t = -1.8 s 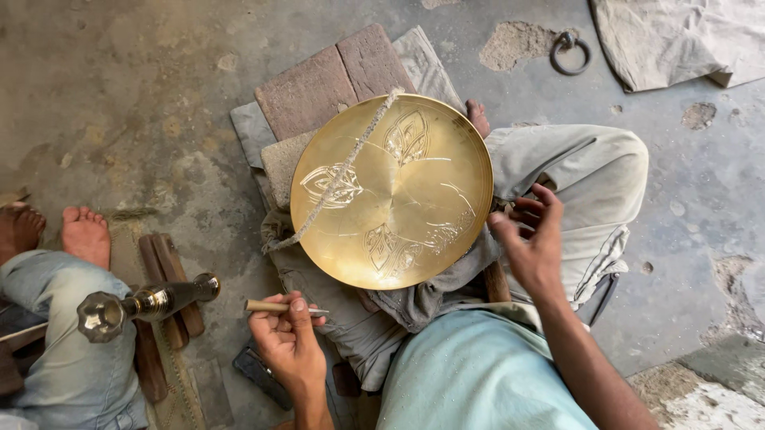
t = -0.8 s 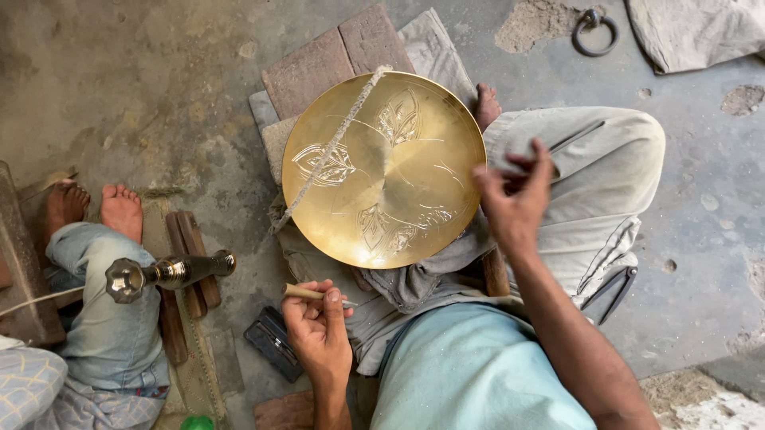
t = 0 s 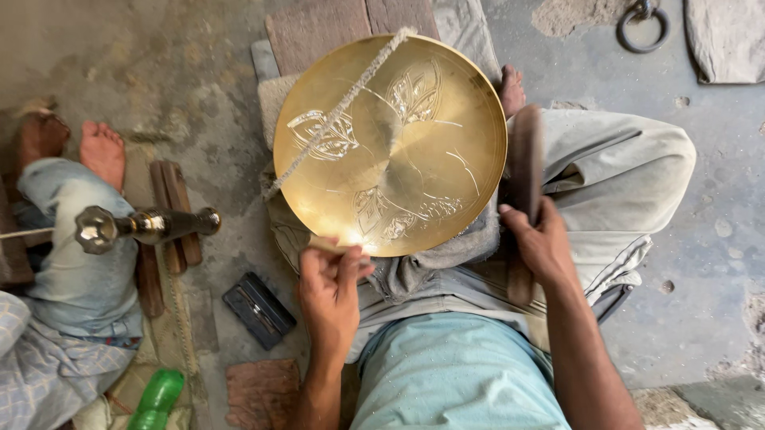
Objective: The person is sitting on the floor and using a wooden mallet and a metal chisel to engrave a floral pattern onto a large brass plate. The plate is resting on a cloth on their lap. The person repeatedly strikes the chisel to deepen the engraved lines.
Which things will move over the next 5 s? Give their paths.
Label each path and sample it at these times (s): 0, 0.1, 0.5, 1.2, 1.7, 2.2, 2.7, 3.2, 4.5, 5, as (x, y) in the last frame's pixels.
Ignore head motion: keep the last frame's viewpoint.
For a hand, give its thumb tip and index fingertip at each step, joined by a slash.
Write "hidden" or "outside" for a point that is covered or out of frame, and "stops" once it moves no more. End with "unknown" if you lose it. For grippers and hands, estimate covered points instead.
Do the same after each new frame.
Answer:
small engraving chisel: (337, 248) (353, 227) (418, 195) (420, 191) (427, 197) (429, 197) (427, 191) (429, 190) (428, 198) (398, 213)
flat wooden mallet stick: (524, 203) (563, 192) (598, 112) (455, 106) (458, 122) (476, 126) (470, 113) (490, 95) (473, 129) (491, 153)
left hand: (355, 253)/(342, 241) (380, 238)/(360, 221) (434, 202)/(421, 183) (440, 200)/(424, 192) (441, 200)/(426, 194) (442, 200)/(427, 194) (443, 201)/(428, 186) (443, 201)/(428, 183) (441, 203)/(425, 185) (425, 205)/(410, 195)
right hand: (505, 201)/(517, 196) (537, 207)/(560, 203) (606, 176)/(637, 138) (572, 135)/(518, 79) (567, 121)/(529, 66) (587, 132)/(535, 89) (588, 122)/(529, 88) (586, 127)/(531, 82) (592, 140)/(533, 88) (579, 166)/(539, 117)

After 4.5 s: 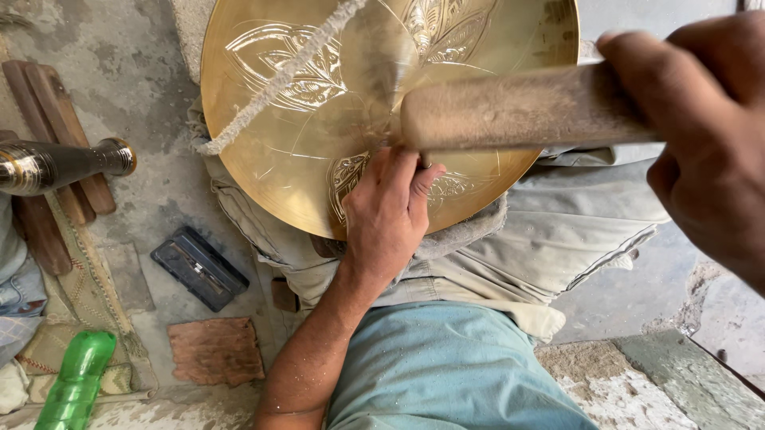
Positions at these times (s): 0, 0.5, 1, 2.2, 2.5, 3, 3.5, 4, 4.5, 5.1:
small engraving chisel: (424, 159) (384, 177) (413, 168) (417, 171) (416, 157) (420, 159) (361, 172) (425, 161) (427, 156) (435, 155)
flat wooden mallet stick: (592, 105) (596, 143) (517, 112) (519, 120) (533, 96) (558, 93) (595, 118) (668, 103) (603, 96) (592, 89)
left hand: (440, 167)/(423, 140) (421, 170)/(401, 153) (429, 168)/(412, 153) (432, 170)/(411, 159) (434, 173)/(416, 156) (436, 176)/(419, 155) (397, 179)/(380, 166) (444, 168)/(430, 139) (448, 167)/(433, 152) (453, 170)/(436, 145)
right hand: (675, 114)/(633, 21) (638, 144)/(617, 70) (560, 127)/(576, 44) (591, 126)/(578, 61) (588, 116)/(580, 60) (585, 146)/(593, 99) (618, 169)/(643, 111) (671, 139)/(676, 61) (694, 114)/(638, 32) (712, 131)/(637, 51)

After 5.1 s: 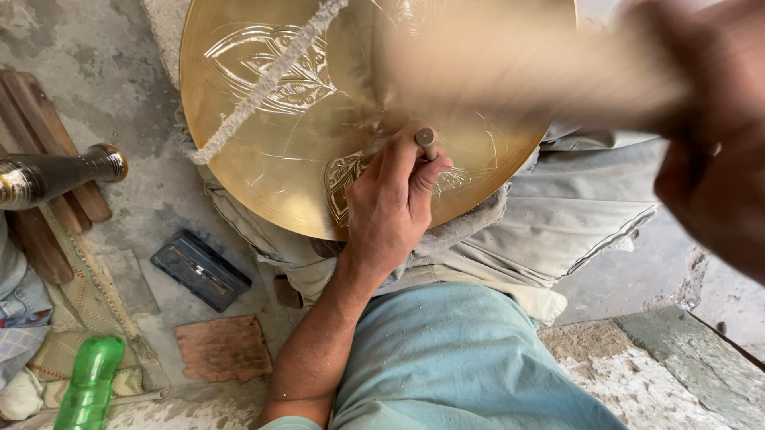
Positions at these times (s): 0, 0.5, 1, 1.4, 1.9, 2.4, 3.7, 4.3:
small engraving chisel: (428, 145) (432, 148) (396, 178) hidden hidden hidden (410, 157) (418, 164)
flat wooden mallet stick: (586, 69) (589, 103) (582, 135) (516, 155) (457, 157) (562, 131) (583, 32) (554, 95)
left hand: (447, 159)/(429, 134) (450, 157)/(431, 144) (426, 170)/(403, 155) (412, 194)/(400, 189) (417, 193)/(410, 197) (405, 180)/(399, 178) (431, 163)/(417, 150) (437, 167)/(421, 154)
right hand: (709, 108)/(632, 28) (672, 118)/(625, 31) (684, 139)/(639, 57) (597, 168)/(541, 63) (535, 141)/(458, 78) (691, 121)/(638, 31) (651, 86)/outside (647, 78)/(565, 19)

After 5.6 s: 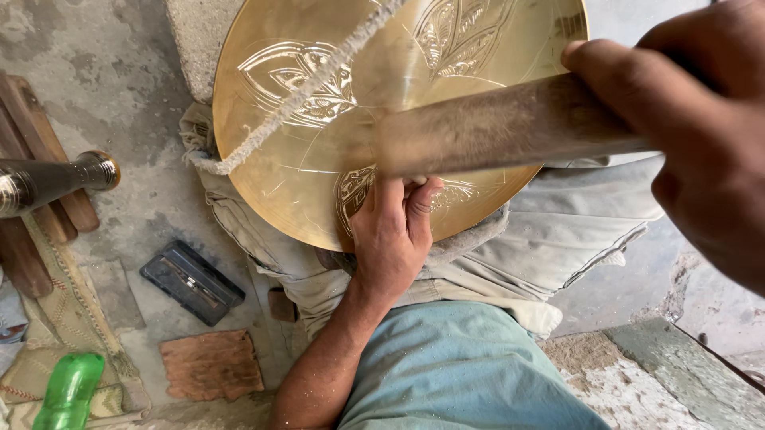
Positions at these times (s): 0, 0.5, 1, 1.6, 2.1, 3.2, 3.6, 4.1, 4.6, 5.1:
flat wooden mallet stick: (568, 117) (549, 119) (543, 133) (564, 71) (680, 56) (564, 132) (568, 135) (572, 141) (595, 96) (574, 108)
right hand: (658, 114)/(586, 49) (619, 111)/(569, 37) (642, 128)/(589, 46) (674, 114)/(594, 50) (675, 111)/(603, 10) (649, 146)/(597, 67) (653, 145)/(606, 71) (653, 163)/(606, 85) (629, 136)/(611, 52) (653, 114)/(600, 42)

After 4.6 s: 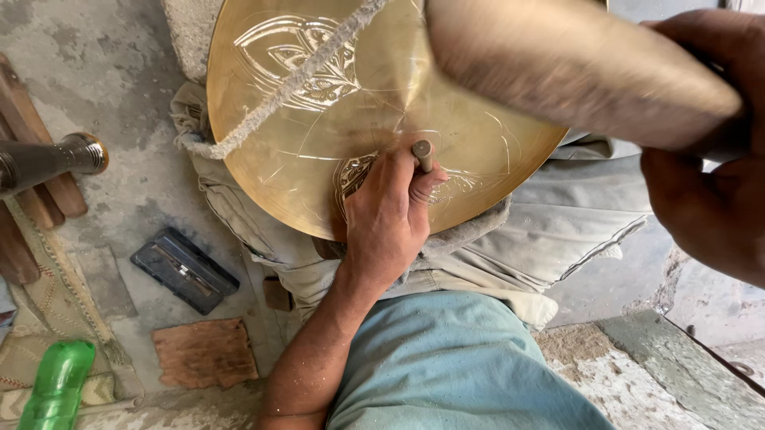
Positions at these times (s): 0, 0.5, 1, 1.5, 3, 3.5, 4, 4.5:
round engraved brass plate: (404, 74) (404, 74) (404, 74) (404, 74) (403, 81) (392, 92) stops
small engraving chisel: (424, 156) (424, 158) (426, 156) (420, 161) (301, 217) (215, 197) (370, 169) (397, 166)
flat wooden mallet stick: (616, 81) (590, 95) (585, 93) (577, 87) (642, 186) (624, 170) (641, 146) (658, 116)
left hand: (440, 169)/(427, 148) (443, 169)/(428, 151) (442, 168)/(425, 158) (437, 170)/(425, 153) (312, 216)/(303, 201) (239, 197)/(210, 172) (396, 181)/(376, 160) (426, 186)/(403, 151)
right hand: (648, 125)/(638, 33) (672, 103)/(623, 23) (669, 105)/(605, 37) (651, 111)/(656, 2) (592, 197)/(613, 192) (578, 188)/(595, 178) (585, 160)/(617, 151) (590, 158)/(630, 132)

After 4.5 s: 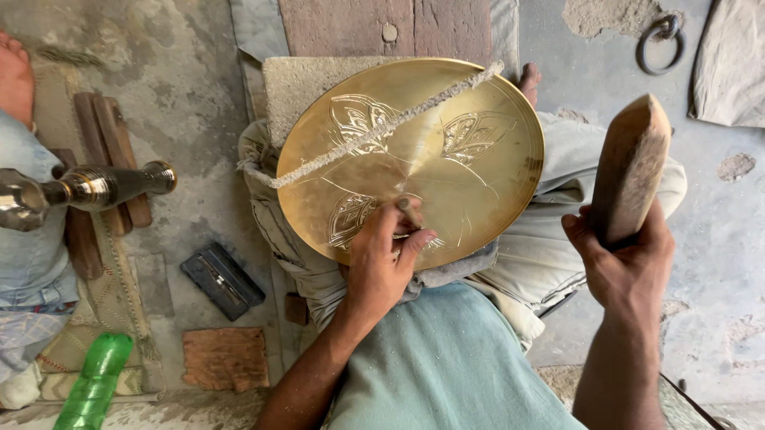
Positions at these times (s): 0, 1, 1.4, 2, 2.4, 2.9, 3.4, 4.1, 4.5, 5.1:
small engraving chisel: (411, 214) (444, 220) (234, 288) (226, 270) (221, 258) (427, 217) (435, 214) (497, 224) (409, 215) (431, 218)
flat wooden mallet stick: (625, 191) (581, 200) (666, 212) (608, 222) (608, 223) (631, 205) (585, 160) (576, 229) (671, 256) (579, 199)
left hand: (433, 232)/(416, 203) (454, 239)/(443, 213) (263, 266)/(236, 272) (290, 171)/(276, 159) (244, 249)/(231, 257) (446, 234)/(430, 211) (450, 231)/(436, 207) (508, 238)/(494, 211) (431, 228)/(411, 208) (448, 238)/(433, 225)
right hand: (570, 219)/(605, 201) (599, 224)/(598, 176) (615, 237)/(653, 214) (578, 240)/(597, 219) (578, 243)/(599, 222) (591, 250)/(618, 220) (586, 196)/(596, 149) (506, 275)/(551, 250) (607, 267)/(654, 258) (593, 221)/(584, 161)

